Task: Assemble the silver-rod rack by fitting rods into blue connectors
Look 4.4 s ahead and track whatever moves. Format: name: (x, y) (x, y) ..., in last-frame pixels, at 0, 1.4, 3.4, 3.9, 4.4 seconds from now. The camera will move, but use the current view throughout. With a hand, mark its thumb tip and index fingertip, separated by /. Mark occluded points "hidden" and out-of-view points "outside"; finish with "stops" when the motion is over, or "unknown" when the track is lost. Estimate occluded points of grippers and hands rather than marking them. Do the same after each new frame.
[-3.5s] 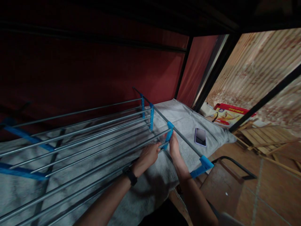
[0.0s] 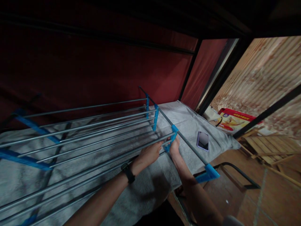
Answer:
silver-rod rack with blue connectors: (112, 142) (107, 150) (112, 148) (106, 153) (109, 154)
left hand: (160, 148)/(165, 144) (163, 149)/(166, 147) (137, 175)/(147, 168) (144, 179)/(150, 170) (117, 194)/(125, 182)

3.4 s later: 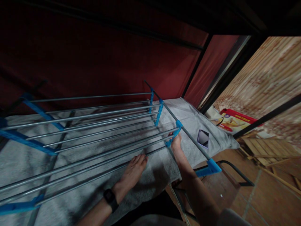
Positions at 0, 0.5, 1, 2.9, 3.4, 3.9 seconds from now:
silver-rod rack with blue connectors: (115, 138) (111, 142) (112, 144) (110, 139) (112, 136) (112, 136)
left hand: (138, 165)/(147, 160) (146, 168)/(152, 161) (120, 181)/(128, 170) (107, 181)/(114, 171) (115, 170)/(119, 166) (113, 171)/(118, 167)

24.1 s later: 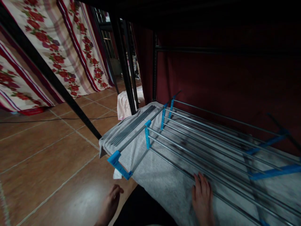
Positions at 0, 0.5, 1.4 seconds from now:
left hand: (119, 191)/(123, 195) (121, 148)/(123, 142) (126, 141)/(128, 138)
right hand: (194, 188)/(193, 175) (190, 194)/(186, 186) (190, 193)/(185, 186)

